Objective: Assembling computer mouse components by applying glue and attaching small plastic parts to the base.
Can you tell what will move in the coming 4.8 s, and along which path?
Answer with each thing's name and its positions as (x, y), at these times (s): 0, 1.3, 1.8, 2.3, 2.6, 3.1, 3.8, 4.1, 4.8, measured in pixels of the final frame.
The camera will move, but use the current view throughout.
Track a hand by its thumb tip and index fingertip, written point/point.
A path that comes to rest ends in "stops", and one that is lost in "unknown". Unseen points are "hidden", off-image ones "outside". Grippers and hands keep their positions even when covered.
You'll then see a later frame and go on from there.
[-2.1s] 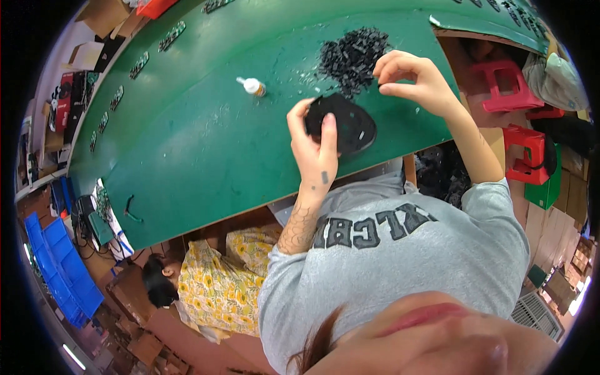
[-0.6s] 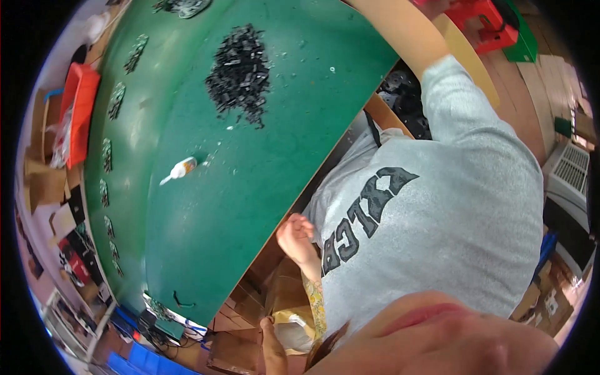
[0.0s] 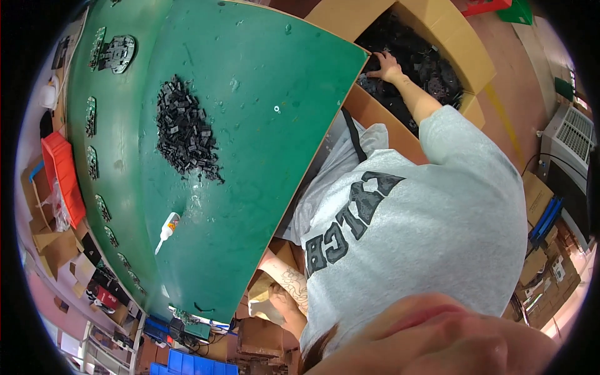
black plastic mouse base: hidden hidden hidden hidden (271, 249) (225, 267) stops
black plastic mouse base: hidden hidden hidden hidden hidden (272, 224) (236, 223) (225, 238) (232, 241)
black plastic mouse base: hidden hidden hidden (435, 19) (226, 234) (239, 248) (253, 195) (254, 213) (235, 229)
black plastic mouse base: hidden hidden hidden (436, 55) (271, 201) (291, 215) (272, 158) (277, 175) (233, 177)
left hand: (275, 295)/(274, 297) (281, 302)/(273, 291) (253, 273)/(249, 272) (279, 226)/(276, 217) (292, 235)/(258, 237) (226, 240)/(202, 249) (290, 208)/(254, 205) (282, 212)/(247, 210) (301, 196)/(290, 179)
right hand: (368, 75)/(373, 50) (403, 110)/(395, 88) (410, 64)/(417, 51) (431, 61)/(416, 38) (299, 199)/(278, 181) (313, 194)/(282, 171) (305, 134)/(268, 104) (307, 144)/(275, 116) (254, 129)/(225, 107)

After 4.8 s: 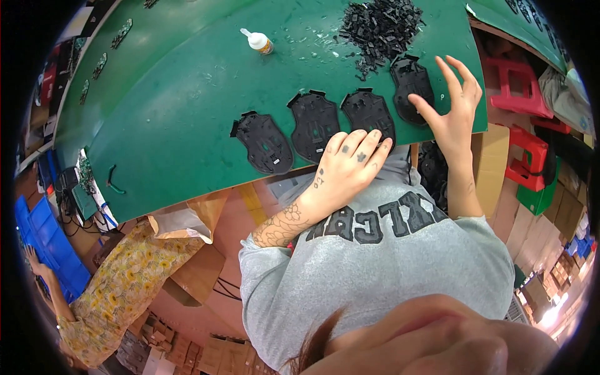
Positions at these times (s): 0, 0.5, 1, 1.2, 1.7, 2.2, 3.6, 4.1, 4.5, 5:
left hand: (368, 163)/(388, 142) (372, 177)/(387, 164) (411, 165)/(425, 145) (412, 161)/(424, 138) unknown
right hand: (418, 89)/(435, 62) (367, 51)/(369, 46) (437, 101)/(437, 93) (437, 107)/(437, 101) (433, 108)/(436, 102) (432, 100)/(435, 87) (381, 59)/(377, 52) (400, 113)/(394, 107) (403, 139)/(400, 130) (397, 138)/(395, 130)

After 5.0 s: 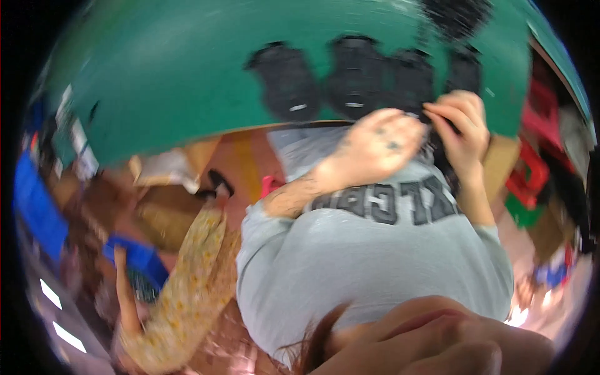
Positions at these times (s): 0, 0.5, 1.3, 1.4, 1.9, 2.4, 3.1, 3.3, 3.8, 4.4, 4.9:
left hand: (406, 147)/(416, 136) (411, 144)/(415, 131) (410, 144)/(416, 122) (408, 143)/(413, 123) (403, 148)/(414, 143) (361, 132)/(370, 125) (367, 129)/(379, 118) (368, 128)/(381, 115) stops
right hand: (430, 115)/(432, 106) (435, 101)/(439, 99) (431, 51)/(429, 43) (428, 53)/(427, 43) (436, 40)/(437, 34) (432, 34)/(433, 26) (405, 83)/(407, 74) (395, 94)/(397, 86) (391, 92)/(393, 87) (400, 82)/(404, 73) (442, 56)/(440, 45)

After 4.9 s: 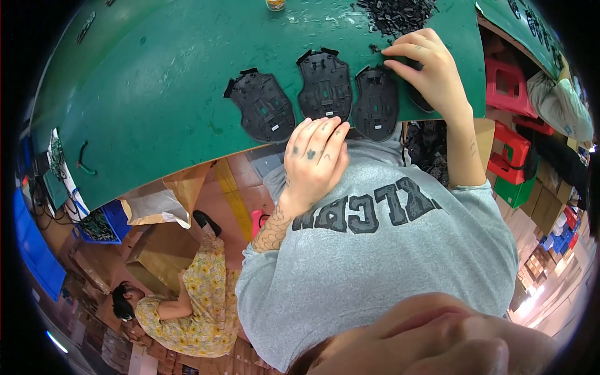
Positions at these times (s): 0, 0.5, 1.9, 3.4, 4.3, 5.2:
small white glue bottle: (275, 4) (275, 4) (275, 4) (275, 4) (275, 4) (450, 69)
left hand: (340, 145)/(346, 125) (338, 145)/(346, 127) (365, 148)/(378, 135) (299, 142)/(305, 127) (282, 32)/outside (381, 139)/(383, 112)
right hand: (395, 58)/(392, 49) (382, 50)/(376, 39) (375, 50)/(370, 41) (304, 108)/(301, 100) (404, 78)/(407, 73) (477, 82)/(464, 85)

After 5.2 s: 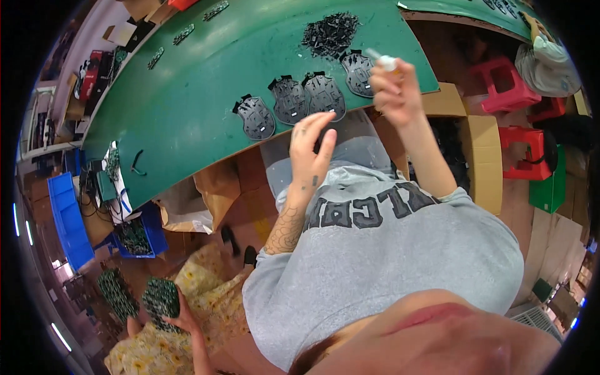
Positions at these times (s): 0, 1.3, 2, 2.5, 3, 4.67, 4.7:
small white glue bottle: (389, 66) (398, 74) (364, 101) (358, 96) (316, 92) (272, 93) (271, 92)
left hand: (338, 133)/(334, 113) (375, 135)/(380, 119) (338, 131)/(355, 137) (336, 129)/(357, 138) (307, 126)/(345, 140) (294, 133)/(339, 142) (295, 133)/(339, 142)
right hand: (400, 59)/(390, 67) (380, 68)/(392, 76) (354, 105)/(367, 101) (354, 100)/(366, 98) (309, 103)/(324, 95) (289, 102)/(298, 97) (290, 100)/(298, 94)

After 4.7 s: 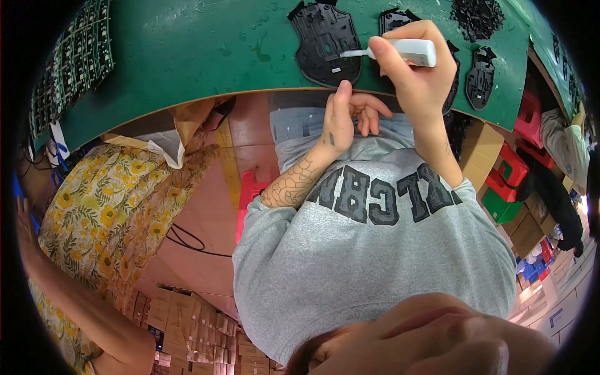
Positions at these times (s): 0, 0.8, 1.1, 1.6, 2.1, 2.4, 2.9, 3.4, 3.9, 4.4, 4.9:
black plastic mouse base: (326, 43) (320, 54) (298, 65) (405, 83) (431, 78) (461, 60) (488, 66) (531, 48) (544, 41) hidden hidden
black plastic mouse base: (397, 22) (397, 22) (397, 22) (397, 22) (397, 22) (397, 22) (397, 22) (397, 22) (397, 22) (397, 22) (388, 64)
small white glue bottle: (405, 53) outside outside stops
left hand: (339, 79)/(386, 116) (309, 33)/(293, 9) (281, 48)/(254, 25) (372, 56)/(344, 13) (395, 61)/(376, 20) (411, 39)/outside (429, 44)/(429, 8) (386, 42)/outside (305, 56)/(291, 29) (343, 53)/(332, 16) (322, 52)/(305, 31)
right hand: (373, 44)/(388, 42) outside (496, 7)/outside outside outside (496, 26)/(490, 20) (465, 66)/(465, 58) (521, 44)/(518, 38) (547, 45)/(549, 53) (485, 6)/outside (482, 11)/(483, 7)

